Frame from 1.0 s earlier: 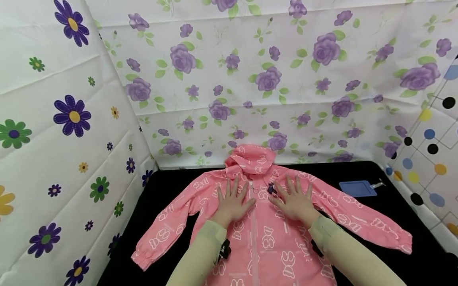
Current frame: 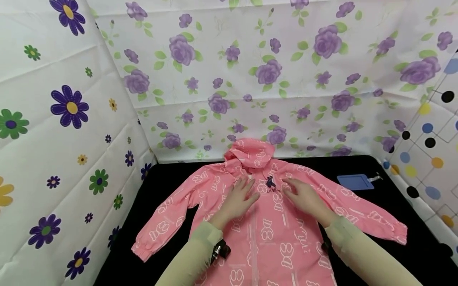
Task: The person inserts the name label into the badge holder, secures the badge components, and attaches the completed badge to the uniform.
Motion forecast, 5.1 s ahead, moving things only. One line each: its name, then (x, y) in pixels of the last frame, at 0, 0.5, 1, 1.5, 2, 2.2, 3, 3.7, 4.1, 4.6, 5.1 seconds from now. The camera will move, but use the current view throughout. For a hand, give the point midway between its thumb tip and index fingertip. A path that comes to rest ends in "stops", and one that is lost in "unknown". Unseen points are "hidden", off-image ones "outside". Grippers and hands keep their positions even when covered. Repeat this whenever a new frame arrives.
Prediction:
metal badge clip with clear strap: (374, 179) (374, 179) (374, 179) (374, 179) (374, 179) (374, 179) (374, 179) (374, 179) (376, 179) (378, 167) (380, 167)
left hand: (253, 185) (253, 187) (248, 187) (243, 187) (237, 184) (237, 185) (238, 189) (241, 190) (243, 190) (248, 191) (242, 189)
right hand: (279, 182) (285, 180) (292, 180) (311, 175) (342, 176) (353, 178) (362, 183) (358, 184) (361, 184) (361, 176) (362, 173)

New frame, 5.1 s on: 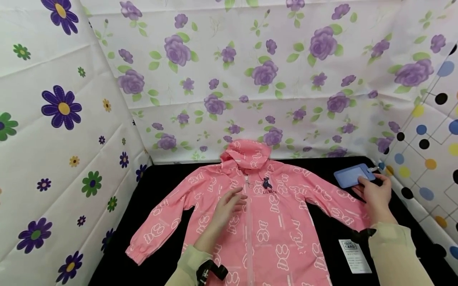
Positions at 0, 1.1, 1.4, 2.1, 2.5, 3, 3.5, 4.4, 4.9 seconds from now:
blue badge holder: (354, 176) (291, 180) (281, 180) (265, 186) (264, 186) (261, 186) (256, 187) stops
metal badge clip with clear strap: (375, 168) (305, 163) (296, 164) (284, 173) (284, 173) (283, 179) (278, 184) (275, 193) (277, 193)
left hand: (238, 190) (250, 183) (251, 182) (252, 189) (251, 189) (246, 185) (242, 184) (239, 182) (241, 185)
right hand: (358, 174) (299, 172) (288, 173) (274, 182) (271, 183) (270, 185) (273, 182) (274, 191) (276, 189)

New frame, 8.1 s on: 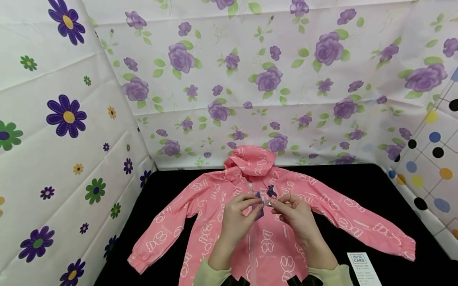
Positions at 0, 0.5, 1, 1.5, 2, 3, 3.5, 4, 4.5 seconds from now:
metal badge clip with clear strap: (268, 203) (267, 203) (267, 205) (265, 205) (266, 204) (269, 200) (272, 198) (274, 195) (276, 195)
left hand: (259, 201) (258, 201) (257, 203) (253, 203) (249, 202) (252, 197) (251, 194) (252, 194) (257, 198)
right hand: (270, 200) (270, 201) (269, 203) (267, 204) (267, 203) (274, 196) (277, 195) (279, 193) (281, 192)

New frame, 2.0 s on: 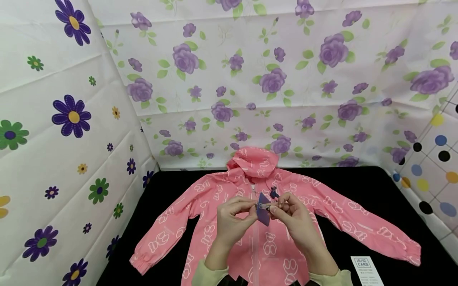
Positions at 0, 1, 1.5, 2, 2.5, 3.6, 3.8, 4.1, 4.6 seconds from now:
blue badge holder: (263, 210) (262, 206) (266, 205) (268, 205) (265, 203) (257, 199) (257, 199) (255, 197) (253, 194)
metal badge clip with clear strap: (269, 206) (273, 202) (275, 200) (277, 197) (280, 197) (280, 198) (280, 198) (282, 198) (284, 196)
left hand: (252, 203) (255, 198) (254, 196) (255, 196) (260, 200) (246, 195) (246, 195) (244, 195) (242, 192)
right hand: (270, 205) (278, 198) (280, 197) (282, 194) (284, 194) (286, 196) (286, 196) (287, 192) (287, 192)

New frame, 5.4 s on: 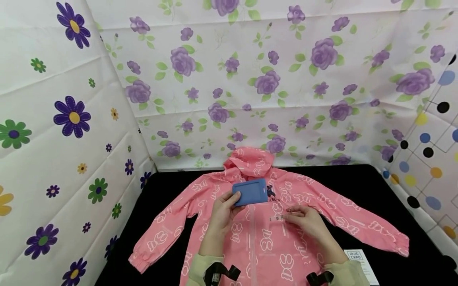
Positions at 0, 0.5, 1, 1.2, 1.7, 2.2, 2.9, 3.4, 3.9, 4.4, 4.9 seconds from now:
blue badge holder: (250, 192) (249, 192) (248, 191) (248, 192) (249, 191) (249, 191) (255, 193) (258, 198) (260, 197) (266, 200) (273, 206)
left hand: (238, 189) (237, 189) (236, 189) (236, 189) (237, 189) (237, 191) (244, 192) (245, 197) (248, 197) (253, 198) (256, 203)
right hand: (281, 211) (282, 212) (285, 214) (288, 213) (288, 214) (289, 212) (285, 202) (279, 203) (278, 202) (282, 199) (282, 200)

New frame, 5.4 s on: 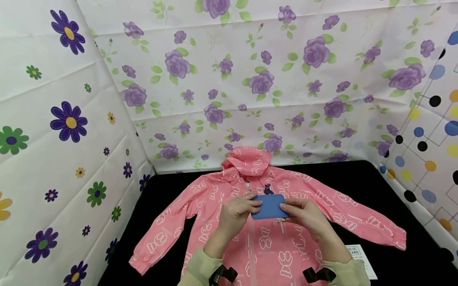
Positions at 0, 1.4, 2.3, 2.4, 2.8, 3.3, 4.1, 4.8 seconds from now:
left hand: (255, 204) (249, 195) (252, 202) (251, 202) (252, 203) (252, 203) (246, 198) (239, 196)

